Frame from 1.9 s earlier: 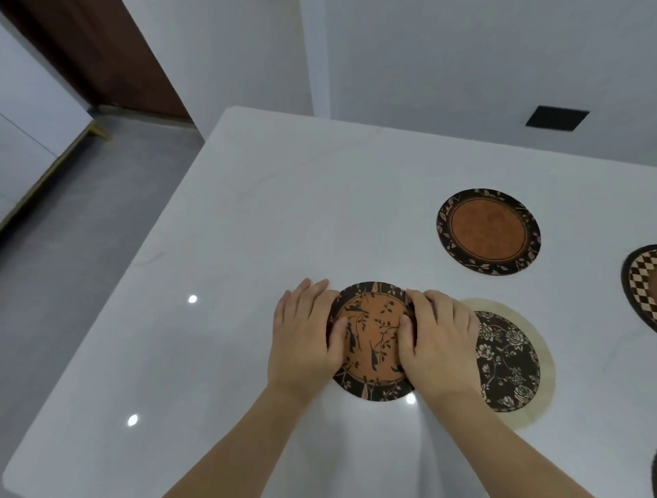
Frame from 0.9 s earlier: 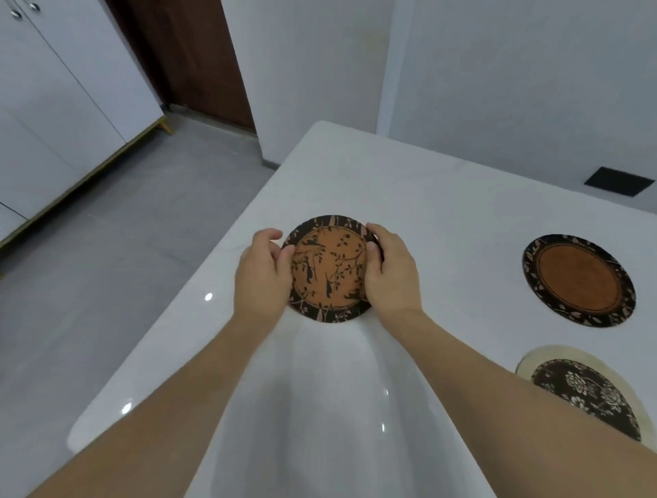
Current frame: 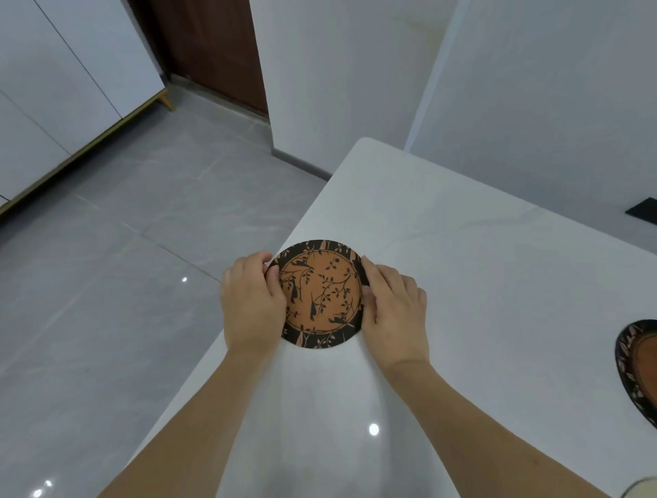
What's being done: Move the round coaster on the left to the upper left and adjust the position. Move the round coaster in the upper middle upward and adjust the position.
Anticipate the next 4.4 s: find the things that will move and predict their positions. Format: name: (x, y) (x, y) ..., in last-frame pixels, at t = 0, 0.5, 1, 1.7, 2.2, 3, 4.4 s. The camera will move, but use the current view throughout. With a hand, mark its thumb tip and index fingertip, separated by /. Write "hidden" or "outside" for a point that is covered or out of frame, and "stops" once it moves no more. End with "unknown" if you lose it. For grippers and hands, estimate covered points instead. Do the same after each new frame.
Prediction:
brown coaster with black leaf-patterned rim: (649, 372) (649, 372) (649, 372) (649, 372) (649, 372) (649, 372) outside
left hand: (270, 268)/(270, 259) (269, 264)/(274, 266) (267, 265)/(266, 276) (265, 256)/(263, 267) (280, 254)/(275, 258) (262, 267)/(258, 272) outside/(623, 340)
right hand: (373, 292)/(366, 259) (369, 288)/(361, 263) (338, 301)/(359, 268) (342, 288)/(354, 250) (355, 285)/(368, 250) (372, 288)/(369, 290) outside

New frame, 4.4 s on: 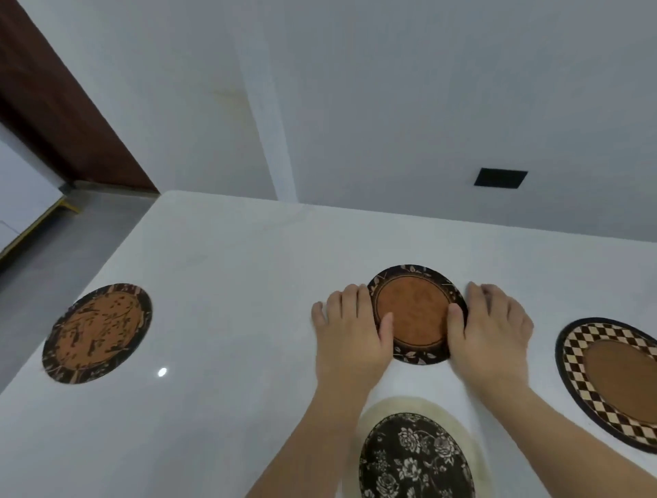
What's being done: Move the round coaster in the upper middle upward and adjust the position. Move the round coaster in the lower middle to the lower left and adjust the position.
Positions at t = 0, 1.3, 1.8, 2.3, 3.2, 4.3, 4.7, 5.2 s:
brown coaster with black leaf-patterned rim: (417, 313) (360, 244) (356, 239) stops
dark floral coaster with cream rim: (417, 467) (417, 467) (417, 467) (417, 467) (414, 480) (412, 469) (417, 464) outside
left hand: (381, 311)/(363, 290) (313, 228)/(319, 225) (317, 229)/(316, 227) (318, 229)/(311, 219) (374, 435)/(358, 433) (354, 427)/(355, 430) (362, 440)/(360, 412) outside
right hand: (456, 308)/(469, 291) (415, 265)/(420, 248) (373, 255)/(395, 232) (378, 252)/(392, 227) (441, 424)/(444, 415) (444, 430)/(435, 394) (450, 432)/(448, 421) outside

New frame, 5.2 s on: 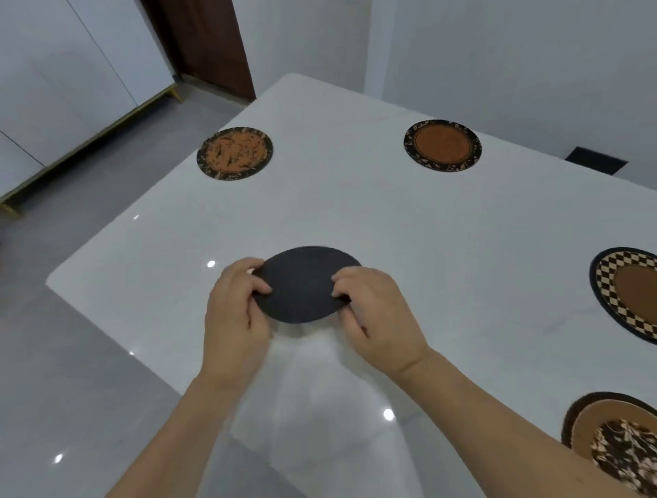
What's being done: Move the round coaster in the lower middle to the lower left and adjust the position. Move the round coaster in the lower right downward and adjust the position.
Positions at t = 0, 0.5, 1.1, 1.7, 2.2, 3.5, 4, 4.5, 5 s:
dark floral coaster with cream rim: (307, 284) (300, 300) (287, 298) (304, 302) (355, 299) (312, 397) (310, 401) stops
left hand: (249, 304)/(269, 290) (239, 281)/(246, 285) (245, 269)/(245, 274) (256, 273)/(260, 276) (301, 275)/(308, 272) (259, 365)/(267, 356) (255, 372)/(265, 360) (254, 385)/(267, 353) (598, 431)/(568, 404)
right hand: (350, 306)/(338, 298) (337, 292)/(328, 287) (316, 263)/(317, 261) (330, 263)/(331, 262) (394, 265)/(388, 259) (364, 365)/(363, 355) (362, 366)/(363, 359) (375, 373)/(376, 357) outside

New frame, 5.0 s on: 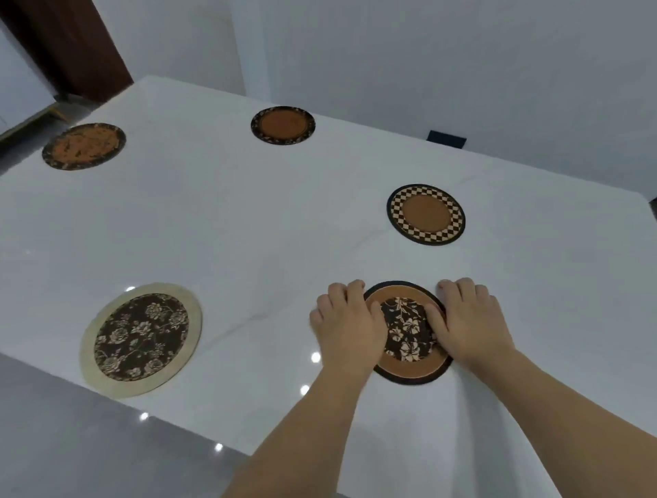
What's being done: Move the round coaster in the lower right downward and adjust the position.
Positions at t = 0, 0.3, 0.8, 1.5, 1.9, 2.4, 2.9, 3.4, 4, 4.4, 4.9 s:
floral coaster with tan ring and black rim: (404, 332) (403, 331) (401, 330) (402, 333) (405, 382) (413, 408) (467, 452) (467, 459) (491, 465) (489, 465) (486, 462)
left hand: (371, 302)/(359, 292) (372, 305)/(361, 304) (373, 304)/(362, 301) (366, 304)/(360, 307) (360, 362)/(349, 370) (362, 380)/(355, 402) (422, 423)/(411, 442) (425, 420)/(417, 441) (449, 435)/(439, 450) (443, 434)/(436, 450) (443, 435)/(438, 453)
right hand: (434, 300)/(443, 294) (442, 307)/(446, 304) (444, 311)/(446, 305) (449, 309)/(444, 306) (440, 351)/(430, 338) (440, 359)/(435, 359) (501, 401)/(497, 403) (527, 410)/(519, 413) (526, 415)/(522, 409) stops

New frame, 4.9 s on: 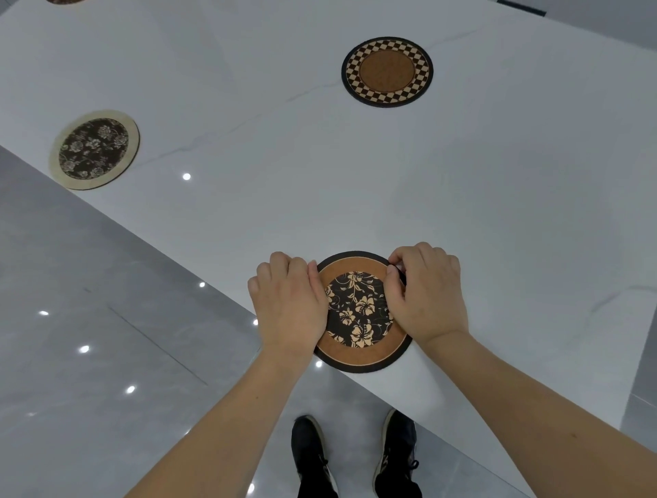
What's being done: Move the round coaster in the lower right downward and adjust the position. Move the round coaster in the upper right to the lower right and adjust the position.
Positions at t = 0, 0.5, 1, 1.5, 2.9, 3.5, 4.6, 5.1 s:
brown coaster with checkered rim: (387, 72) (387, 72) (387, 72) (391, 71) (477, 168) (470, 168) (464, 175) (463, 174)
left hand: (303, 266)/(299, 281) (322, 269)/(319, 258) (334, 147)/(329, 147) (363, 81)/(345, 77) (434, 160)/(422, 170) (429, 153)/(411, 168) (421, 149)/(408, 149) (413, 152)/(417, 147)
right hand: (394, 268)/(395, 265) (394, 266)/(394, 266) (434, 138)/(432, 133) (429, 65)/(432, 50) (514, 140)/(504, 129) (511, 143)/(505, 130) (506, 156)/(495, 146) (505, 153)/(491, 131)

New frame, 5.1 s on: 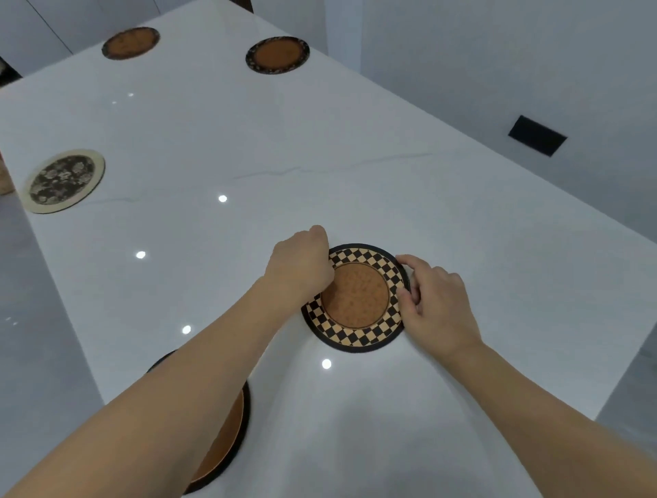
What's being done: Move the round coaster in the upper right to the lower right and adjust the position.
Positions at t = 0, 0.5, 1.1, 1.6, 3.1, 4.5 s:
brown coaster with checkered rim: (355, 297) (358, 296) (382, 266) (419, 230) (473, 183) (472, 185)
left hand: (314, 259)/(317, 256) (322, 246)/(320, 260) (349, 215)/(350, 229) (390, 180)/(388, 192) (442, 138)/(436, 153) (458, 132)/(433, 119)
right hand: (400, 288)/(393, 262) (403, 284)/(392, 263) (432, 256)/(418, 231) (467, 223)/(456, 199) (524, 174)/(514, 166) (503, 171)/(509, 151)

